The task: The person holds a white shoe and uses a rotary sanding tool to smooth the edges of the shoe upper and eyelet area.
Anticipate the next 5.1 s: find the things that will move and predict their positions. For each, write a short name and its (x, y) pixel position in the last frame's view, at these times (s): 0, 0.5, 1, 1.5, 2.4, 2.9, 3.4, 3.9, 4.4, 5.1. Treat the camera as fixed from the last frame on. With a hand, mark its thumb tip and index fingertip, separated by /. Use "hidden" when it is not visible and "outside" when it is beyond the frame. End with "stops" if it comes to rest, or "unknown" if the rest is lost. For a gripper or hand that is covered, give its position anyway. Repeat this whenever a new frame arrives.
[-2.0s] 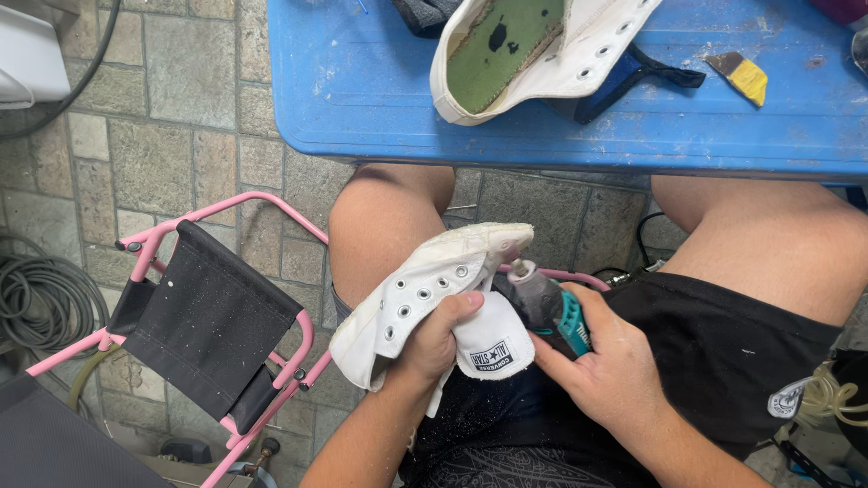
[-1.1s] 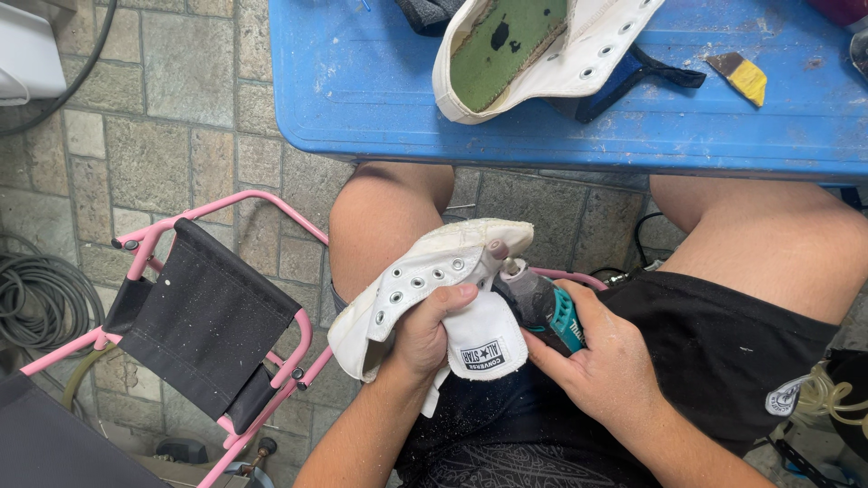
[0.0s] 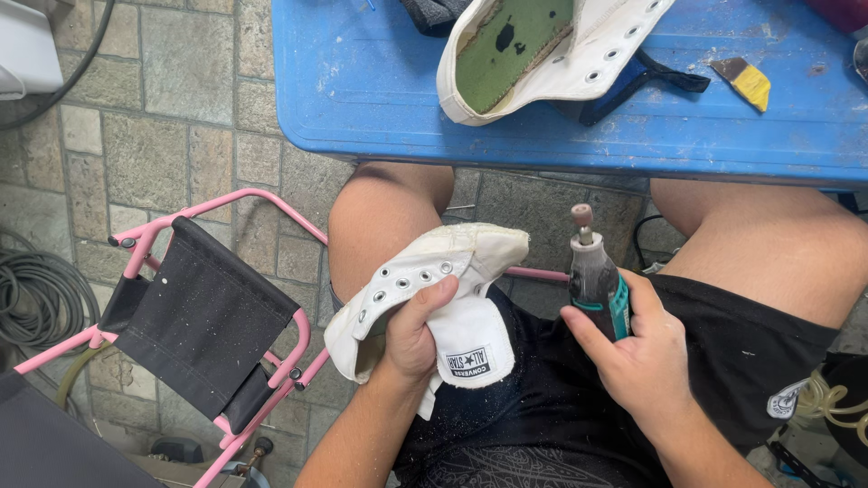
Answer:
white canvas shoe upper: (426, 293) (425, 289) (427, 290) (429, 290) (431, 290) (423, 286) (418, 281) (411, 319) (422, 332) (427, 340)
teal and black rotary sanding tool: (597, 291) (561, 312) (548, 314) (550, 310) (552, 313) (558, 310) (601, 342) (650, 362) (602, 343) (589, 335)
left hand: (449, 280)/(475, 255) (445, 272)/(487, 238) (448, 273)/(481, 245) (450, 271)/(483, 254) (458, 268)/(487, 244) (441, 258)/(486, 236) (417, 275)/(453, 248) (428, 329)/(472, 301) (467, 358)/(489, 320) (432, 380)/(418, 331)
right hand: (567, 311)/(599, 273) (533, 336)/(562, 281) (524, 342)/(553, 288) (525, 339)/(555, 284) (527, 339)/(555, 286) (533, 338)/(564, 282) (570, 371)/(595, 305) (622, 406)/(629, 321) (627, 376)/(566, 338) (601, 371)/(553, 325)

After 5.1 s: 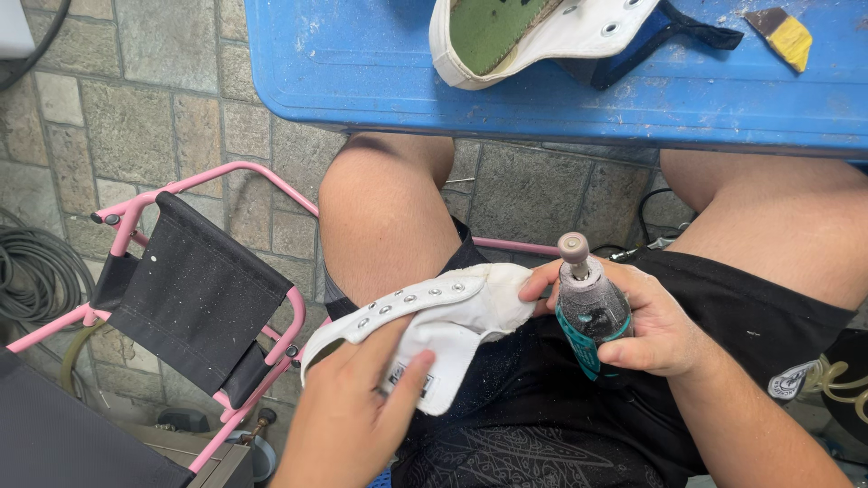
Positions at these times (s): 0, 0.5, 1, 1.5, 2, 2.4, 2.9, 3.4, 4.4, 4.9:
white canvas shoe upper: (420, 320) (413, 319) (408, 307) (410, 283) (408, 278) (409, 275) (411, 274) (411, 276) (415, 291) (414, 292)
teal and black rotary sanding tool: (593, 314) (589, 311) (590, 312) (610, 324) (598, 326) (586, 326) (580, 330) (582, 328) (593, 321) (592, 317)
left hand: (426, 361)/(411, 311) (335, 314)/(342, 302) (494, 361)/(456, 341) (495, 327)/(459, 300) (494, 317)/(462, 293) (497, 313)/(460, 292) (496, 312)/(461, 289) (497, 314)/(461, 294) (486, 350)/(450, 326) (485, 351)/(450, 326)
right hand: (606, 353)/(554, 303) (598, 348)/(549, 295) (600, 344)/(549, 282) (592, 361)/(598, 307) (574, 362)/(592, 308) (563, 364)/(576, 304) (555, 366)/(569, 307) (557, 365)/(573, 301) (608, 362)/(586, 290) (606, 352)/(589, 285)

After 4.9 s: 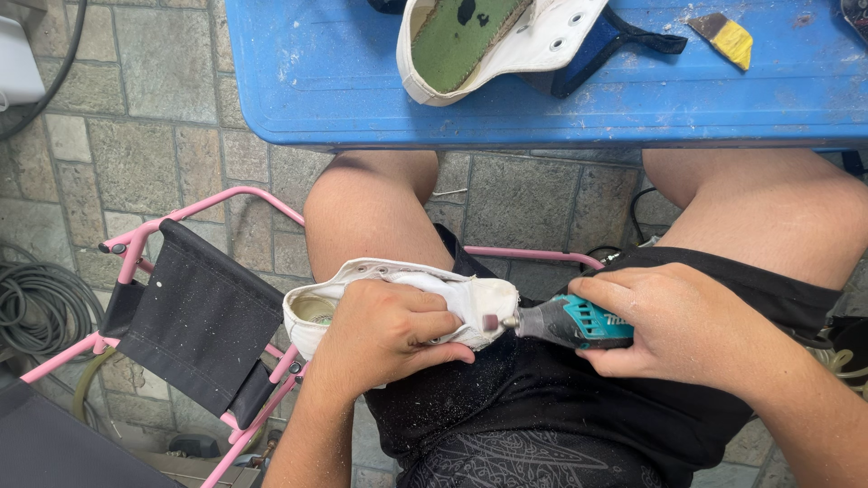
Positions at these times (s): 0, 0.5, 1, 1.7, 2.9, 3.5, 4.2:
white canvas shoe upper: (401, 306) (401, 307) (401, 307) (422, 317) (421, 315) (422, 316) (411, 316)
teal and black rotary sanding tool: (576, 323) (577, 326) (583, 330) (629, 340) (611, 319) (612, 322) (640, 326)
left hand: (471, 360)/(437, 338) (472, 359)/(435, 338) (472, 359)/(440, 336) (487, 392)/(474, 360) (489, 384)/(479, 356) (489, 383)/(481, 355) (495, 353)/(473, 340)
right hand: (592, 357)/(572, 292) (593, 358)/(574, 294) (605, 362)/(581, 293) (653, 350)/(596, 298) (641, 348)/(577, 283) (640, 354)/(579, 287) (640, 366)/(626, 290)

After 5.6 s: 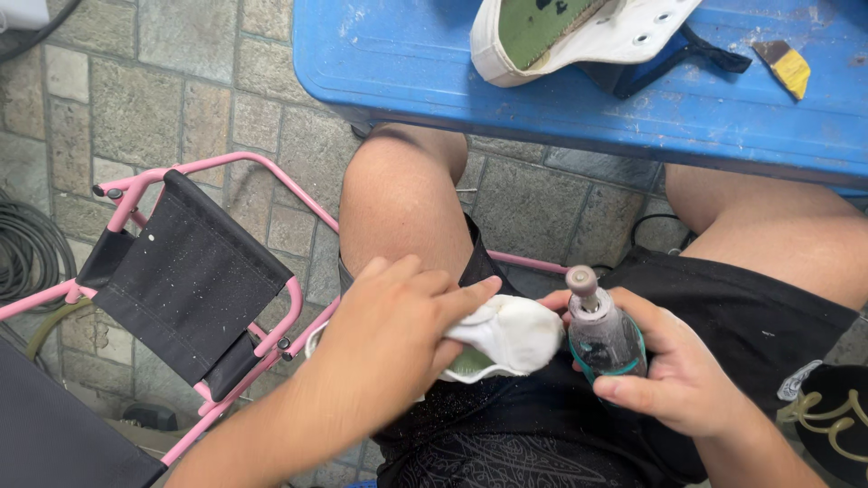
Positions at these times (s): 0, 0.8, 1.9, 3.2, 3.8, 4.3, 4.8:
white canvas shoe upper: (441, 336) (395, 245) stops
teal and black rotary sanding tool: (606, 343) (587, 336) (573, 330) (579, 333) (579, 332) (591, 325) (580, 328)
left hand: (467, 348)/(490, 276) (464, 282)/(485, 224) (475, 281)/(485, 230) (474, 281)/(489, 231) (472, 282)/(489, 233) stops
right hand: (602, 387)/(568, 310) (564, 373)/(579, 318) (543, 364)/(567, 322) (554, 370)/(571, 324) (552, 367)/(577, 311) (564, 360)/(582, 307) (558, 366)/(578, 312)

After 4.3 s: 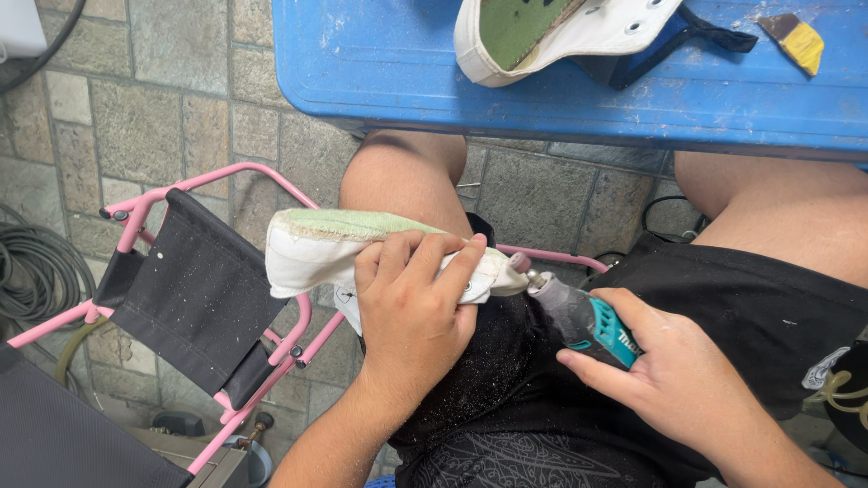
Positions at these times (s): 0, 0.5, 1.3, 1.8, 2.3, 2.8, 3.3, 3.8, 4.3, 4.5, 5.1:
white canvas shoe upper: (391, 259) (391, 258) (390, 259) (390, 260) (392, 259) (395, 268) (400, 261) (400, 263) (395, 283) (395, 284) (403, 278)
teal and black rotary sanding tool: (591, 323) (581, 326) (578, 328) (579, 332) (596, 326) (643, 336) (638, 348) (614, 331) (626, 329) (654, 335) (584, 312)
left hand: (462, 289)/(478, 237) (459, 286)/(483, 237) (457, 287)/(481, 238) (461, 285)/(481, 232) (463, 283)/(477, 223) (450, 301)/(461, 260) (476, 285)/(474, 275) (474, 289)/(470, 278) (455, 279)/(440, 204) (447, 281)/(451, 240) (415, 343)/(426, 311)
right hand: (565, 360)/(583, 304) (559, 366)/(578, 309) (553, 368)/(574, 311) (557, 371)/(571, 311) (572, 366)/(590, 298) (614, 375)/(626, 308) (618, 392)/(635, 315) (593, 370)/(613, 300) (606, 369)/(618, 307) (622, 374)/(616, 326) (576, 361)/(520, 272)

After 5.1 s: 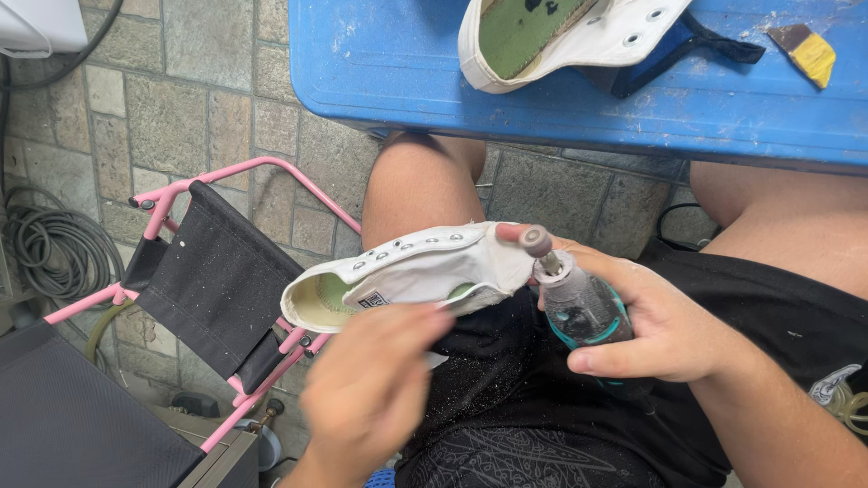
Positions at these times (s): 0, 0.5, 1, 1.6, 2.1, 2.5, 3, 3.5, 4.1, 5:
white canvas shoe upper: (410, 275) (433, 313) (442, 313) (434, 282) stops
teal and black rotary sanding tool: (586, 314) (595, 322) (614, 333) (585, 293) (565, 305) (582, 292) (582, 297) (563, 302) stops
left hand: (419, 337)/(430, 307) (379, 347)/(427, 302) (411, 304)/(489, 284) (431, 283)/(472, 234) (436, 286)/(484, 240) (428, 285)/(477, 239) (433, 286)/(489, 235) (437, 292)/(482, 236) (444, 294)/(496, 237) (439, 297)/(490, 248)
right hand: (576, 362)/(525, 273) (585, 367)/(528, 283) (607, 385)/(548, 281) (563, 326)/(573, 270) (548, 338)/(563, 274) (557, 324)/(577, 266) (563, 330)/(575, 271) (545, 334)/(559, 273) stops

